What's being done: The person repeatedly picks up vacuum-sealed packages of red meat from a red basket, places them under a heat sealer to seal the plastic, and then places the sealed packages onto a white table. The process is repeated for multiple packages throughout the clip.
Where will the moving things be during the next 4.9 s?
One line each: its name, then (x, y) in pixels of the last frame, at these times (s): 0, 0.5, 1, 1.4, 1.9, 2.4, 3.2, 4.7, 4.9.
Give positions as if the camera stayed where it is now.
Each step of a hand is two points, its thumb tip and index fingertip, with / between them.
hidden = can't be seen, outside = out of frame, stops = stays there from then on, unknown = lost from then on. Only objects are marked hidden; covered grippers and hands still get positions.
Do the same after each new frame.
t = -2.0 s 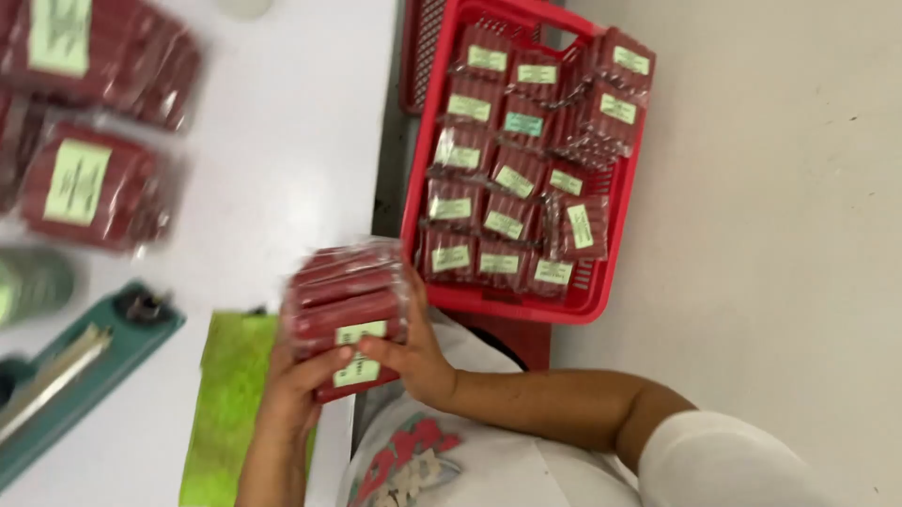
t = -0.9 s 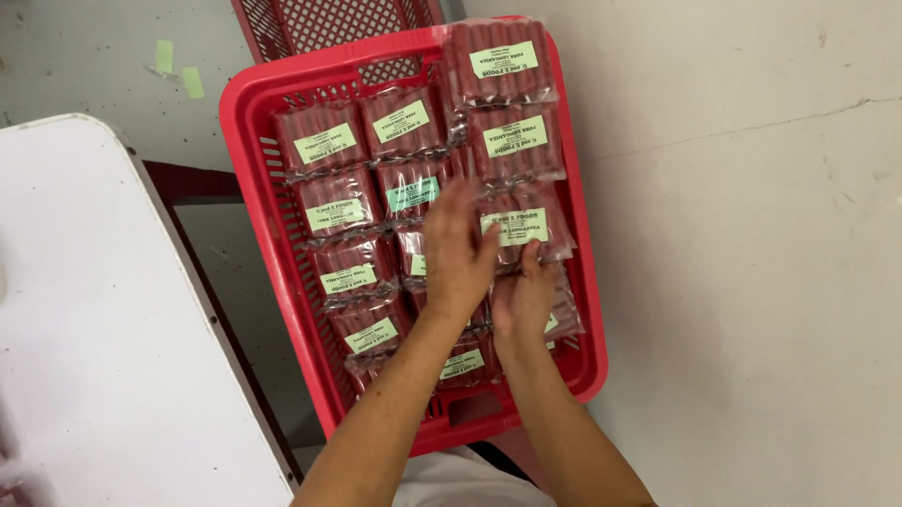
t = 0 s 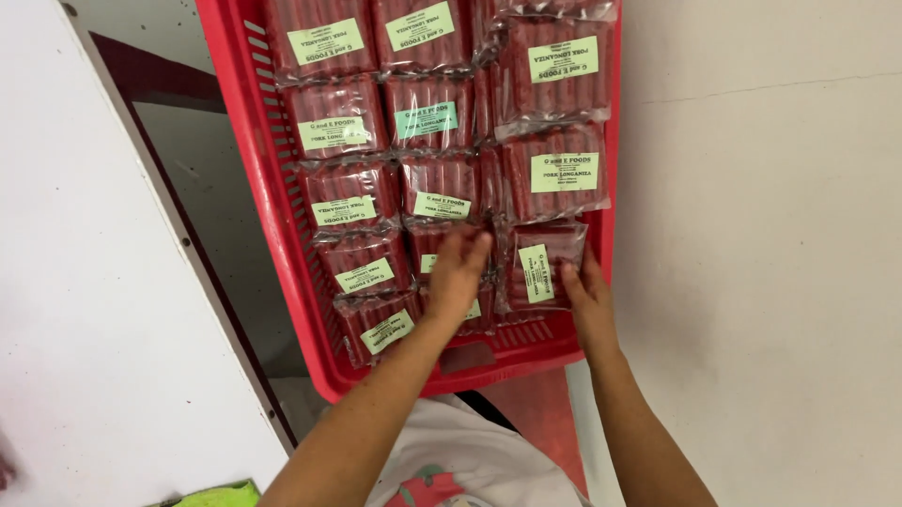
red sausage pack with label: (543, 268) (531, 270) (554, 288) (558, 291) (532, 266) (542, 254) (506, 312) stops
left hand: (500, 231)/(481, 229) (536, 264)/(488, 238) (557, 313)/(534, 248) (561, 328)/(540, 249) (511, 283)/(464, 247) (535, 263)/(489, 226) outside outside outside
right hand: (560, 261)/(581, 237) (541, 259)/(553, 253) (576, 293)/(541, 276) (584, 300)/(545, 283) (564, 259)/(540, 264) (572, 246)/(546, 247) (241, 468)/(230, 436) outside outside

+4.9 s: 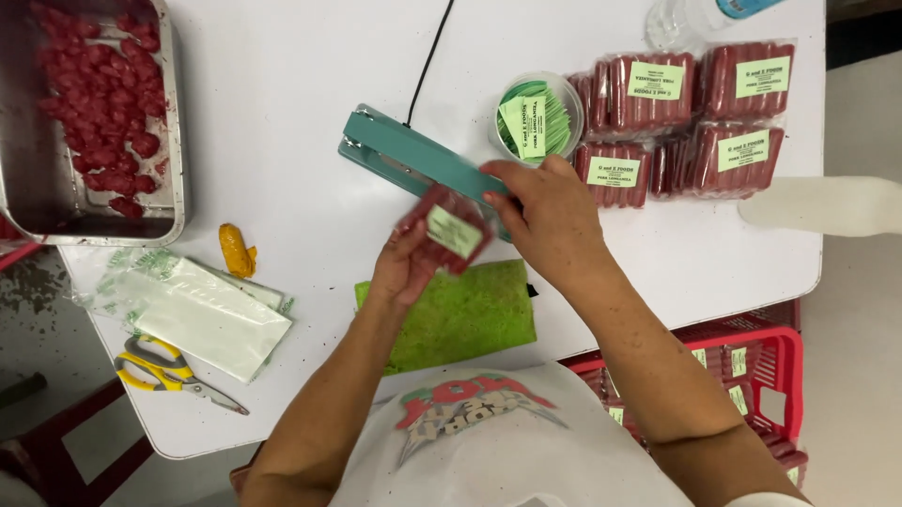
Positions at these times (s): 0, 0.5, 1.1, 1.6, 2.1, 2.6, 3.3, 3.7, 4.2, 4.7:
red sausage pack with label: (450, 230) (430, 206) (428, 206) (431, 204) (429, 203) (429, 200) (431, 212) (490, 309) (567, 423) (643, 474)
left hand: (426, 217)/(436, 198) (398, 194)/(409, 183) (397, 198)/(402, 185) (397, 200)/(402, 189) (397, 199)/(401, 186) (396, 196)/(402, 185) (404, 214)/(401, 197) (449, 308)/(451, 263) (514, 363)/(527, 330) (570, 426)/(574, 371)
right hand: (490, 198)/(486, 170) (516, 178)/(512, 172) (517, 181)/(506, 176) (516, 181)/(507, 177) (515, 181)/(507, 178) (516, 179)/(507, 175) (518, 186)/(515, 165) (501, 307)/(525, 277) (544, 414)/(547, 362) (594, 446)/(603, 432)

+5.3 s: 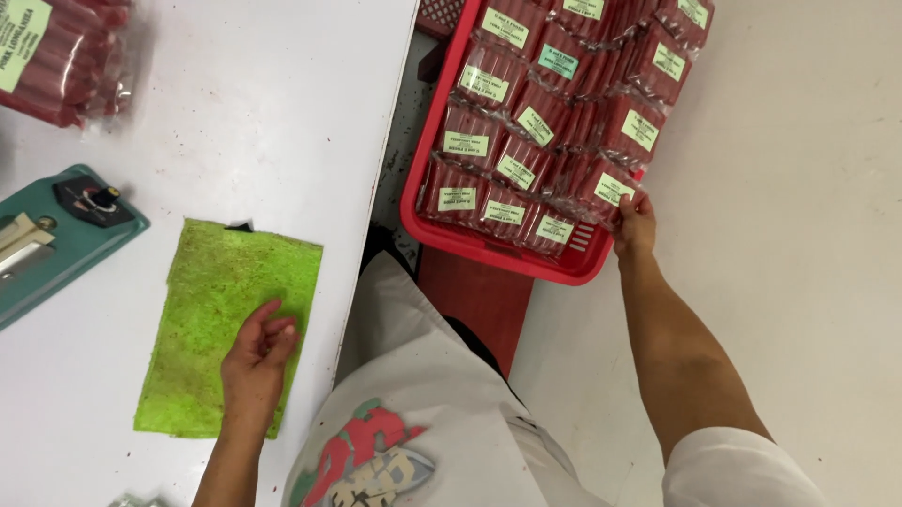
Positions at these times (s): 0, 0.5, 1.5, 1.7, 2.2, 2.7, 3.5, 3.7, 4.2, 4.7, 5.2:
red sausage pack with label: (603, 189) (582, 168) stops
red sausage pack with label: outside outside outside (16, 71) (124, 372) (127, 418) outside outside outside outside outside
teal heat sealer: (35, 251) (35, 251) (35, 251) (35, 251) (35, 251) (35, 251) (1, 280) (5, 280) outside outside outside
left hand: (291, 331)/(277, 303) (286, 341)/(278, 318) (232, 370)/(226, 356) (163, 287)/(166, 263) (73, 351)/(119, 308) (65, 434)/(93, 396) outside outside outside outside outside
right hand: (624, 194)/(627, 189) (618, 222)/(625, 226) (92, 115)/outside (106, 129)/outside outside outside outside outside outside outside outside

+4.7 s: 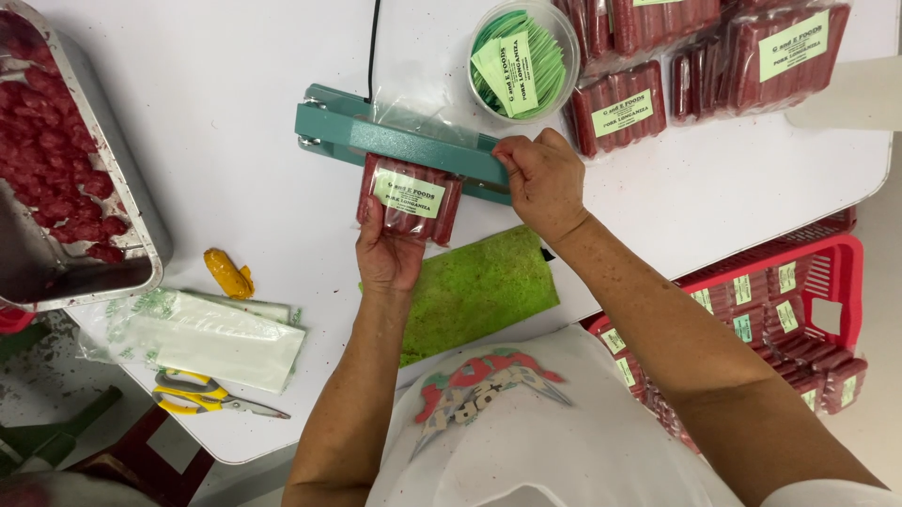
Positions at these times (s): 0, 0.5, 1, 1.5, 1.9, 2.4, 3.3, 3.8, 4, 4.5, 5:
red sausage pack with label: (409, 197) (408, 197) (407, 196) (407, 245) (428, 308) (420, 314) (407, 290) (313, 233) stops
red sausage pack with label: (620, 110) (620, 110) (620, 110) (620, 110) (620, 110) (620, 110) (620, 110) (620, 110) (609, 124) (552, 263) (464, 278)
teal heat sealer: (403, 144) (403, 144) (403, 144) (421, 152) stops
left hand: (368, 196)/(386, 179) (369, 196)/(387, 179) (372, 198)/(385, 181) (385, 253)/(392, 223) (412, 324)/(418, 285) (408, 334)/(405, 290) (392, 290)/(386, 268) (354, 248)/(289, 229) (478, 282)/(477, 253) (530, 259)/(551, 238) (450, 290)/(450, 264)
right hand: (501, 152)/(498, 155) (500, 151)/(500, 156) (500, 151)/(499, 157) (514, 267)/(514, 230) (523, 283)/(522, 272) (598, 248)/(579, 242) (505, 313)/(483, 277) (641, 117)/(698, 72) (617, 127)/(683, 76) (573, 302)/(603, 265) (614, 238)/(617, 219)

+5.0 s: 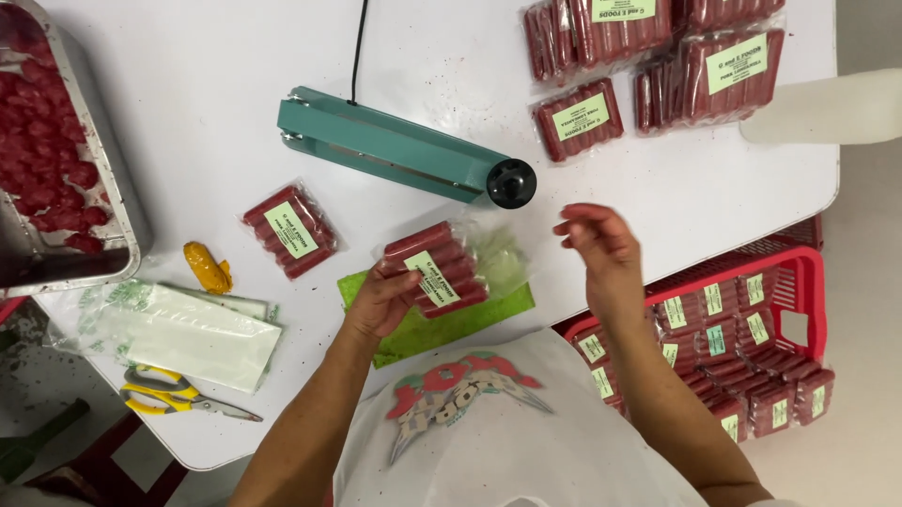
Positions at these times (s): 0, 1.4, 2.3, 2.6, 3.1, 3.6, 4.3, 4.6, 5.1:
red sausage pack with label: (435, 270) (448, 287) (448, 284) (441, 288) (436, 265) (393, 192) (386, 194) stops
left hand: (420, 278)/(421, 254) (429, 278)/(448, 251) (425, 280)/(433, 254) (417, 280)/(423, 260) (414, 247)/(417, 228) (356, 199)/(372, 182) stops
right hand: (573, 226)/(575, 209) (541, 299)/(537, 223) (504, 289)/(508, 237) (530, 286)/(526, 230) (465, 206)/(471, 160) (455, 143)/(450, 134) (469, 142)/(462, 144) (470, 141)/(463, 145) (476, 144)/(462, 145)

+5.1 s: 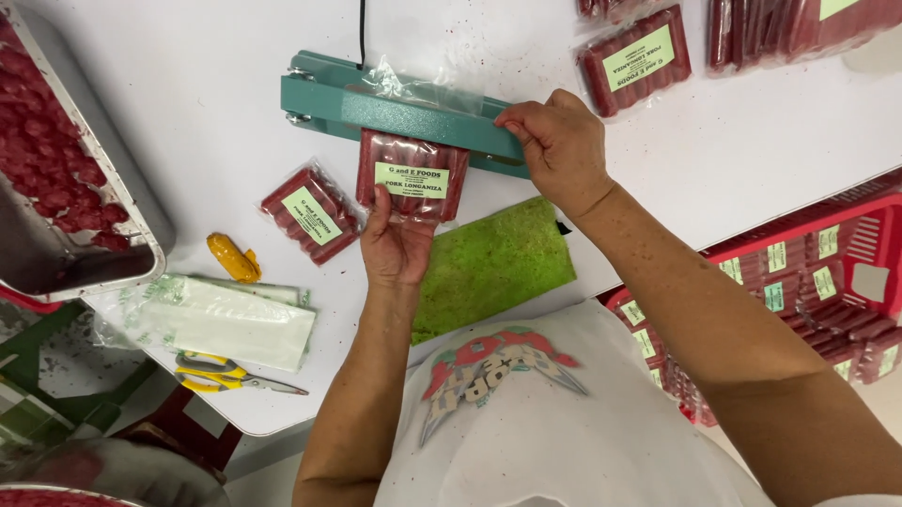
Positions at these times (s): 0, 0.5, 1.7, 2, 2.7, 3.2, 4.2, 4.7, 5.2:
red sausage pack with label: (411, 177) (411, 178) (410, 179) (412, 272) (298, 238) stops
red sausage pack with label: (636, 59) (636, 59) (636, 59) (636, 59) (636, 59) (636, 122) (502, 295) (434, 291) (467, 207)
teal heat sealer: (406, 114) (408, 115) (407, 124) (426, 125) (426, 125) (426, 125) (426, 125) (426, 125) (412, 121)
left hand: (382, 188)/(394, 171) (383, 189)/(394, 170) (390, 191)/(386, 168) (385, 267)/(385, 226) (289, 223)/(261, 229) (447, 266)/(440, 242) (511, 303)/(506, 263) (427, 281)/(425, 257) (442, 188)/(449, 161)
right hand: (517, 119)/(500, 120) (515, 119)/(501, 122) (507, 128)/(502, 132) (462, 257)/(451, 199) (635, 147)/(654, 116) (640, 121)/(659, 103) (604, 231)/(615, 226) (528, 289)/(530, 252) (489, 215)/(504, 145)

